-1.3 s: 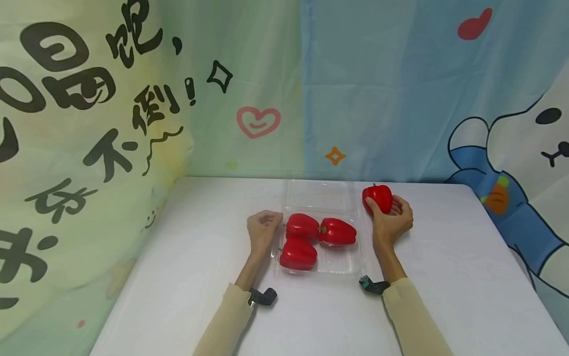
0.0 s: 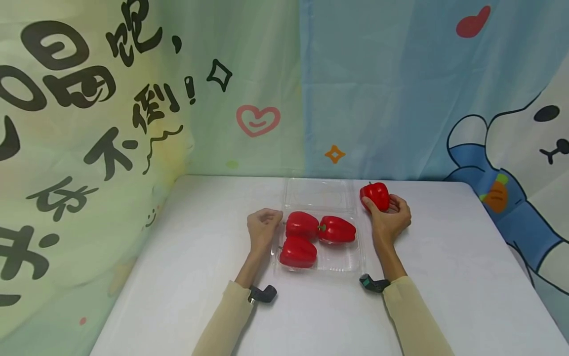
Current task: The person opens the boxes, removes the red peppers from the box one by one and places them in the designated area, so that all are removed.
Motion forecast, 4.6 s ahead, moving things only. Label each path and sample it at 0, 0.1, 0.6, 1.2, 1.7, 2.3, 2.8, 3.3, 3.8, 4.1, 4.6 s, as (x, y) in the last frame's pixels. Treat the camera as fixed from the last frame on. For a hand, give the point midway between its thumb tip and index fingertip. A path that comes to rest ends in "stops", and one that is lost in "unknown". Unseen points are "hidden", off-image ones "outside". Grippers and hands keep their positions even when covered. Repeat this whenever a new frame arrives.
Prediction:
right hand: (385, 194) (386, 194) (393, 191) (392, 191) (377, 197) (363, 206) (354, 213) (347, 220) (345, 225) stops

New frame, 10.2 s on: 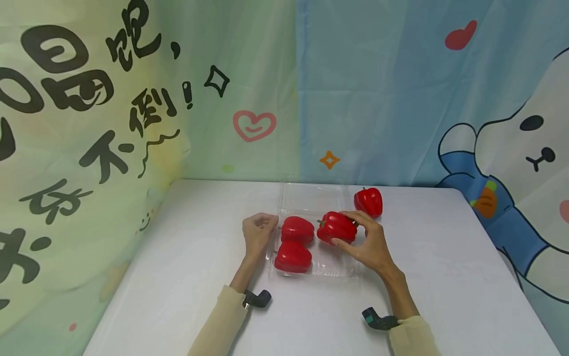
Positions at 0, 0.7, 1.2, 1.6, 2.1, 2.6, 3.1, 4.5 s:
red bell pepper: (337, 228) (339, 227) (340, 228) (340, 227) (343, 226) (346, 225) (350, 225) (361, 223)
right hand: (341, 226) (344, 225) (346, 226) (345, 225) (349, 224) (353, 222) (356, 222) (367, 220)

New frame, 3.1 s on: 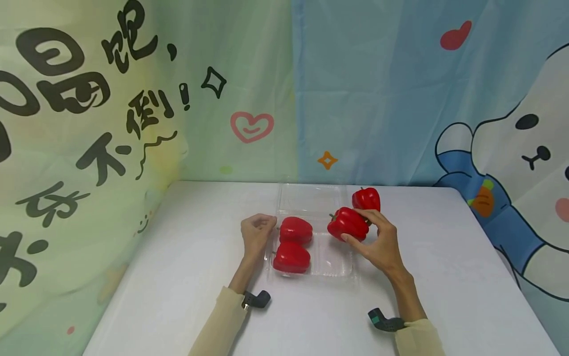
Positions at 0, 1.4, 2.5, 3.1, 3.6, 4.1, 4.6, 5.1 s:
red bell pepper: (348, 224) (358, 223) (372, 224) (375, 225) (380, 224) (384, 224) (387, 226) (389, 228)
right hand: (354, 222) (365, 219) (379, 220) (382, 220) (386, 220) (390, 221) (394, 222) (395, 223)

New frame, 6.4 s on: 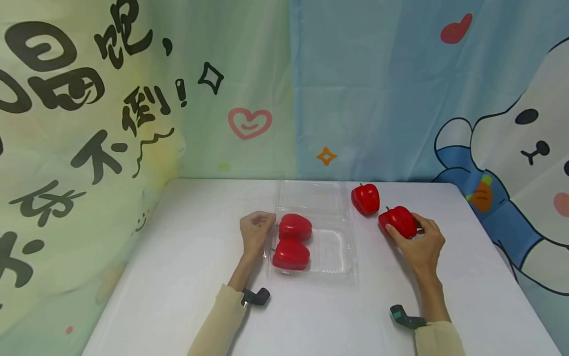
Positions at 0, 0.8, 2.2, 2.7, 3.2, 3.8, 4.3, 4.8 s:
red bell pepper: (397, 222) (401, 216) (397, 205) stops
right hand: (404, 218) (408, 210) (406, 199) (406, 197) (407, 197) (404, 196) (406, 195) (411, 194)

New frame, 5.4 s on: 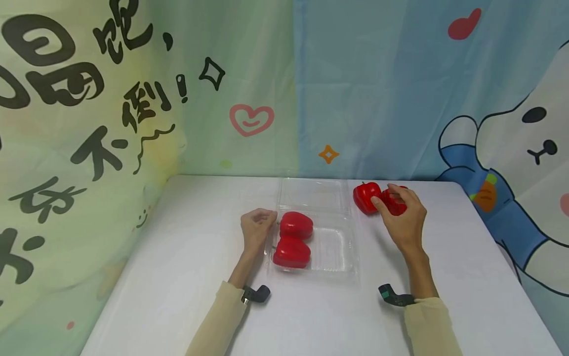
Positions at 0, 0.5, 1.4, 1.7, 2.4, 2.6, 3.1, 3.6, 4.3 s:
right hand: (386, 192) (359, 202) (329, 218) (319, 225) (305, 239) (303, 242) (300, 247) stops

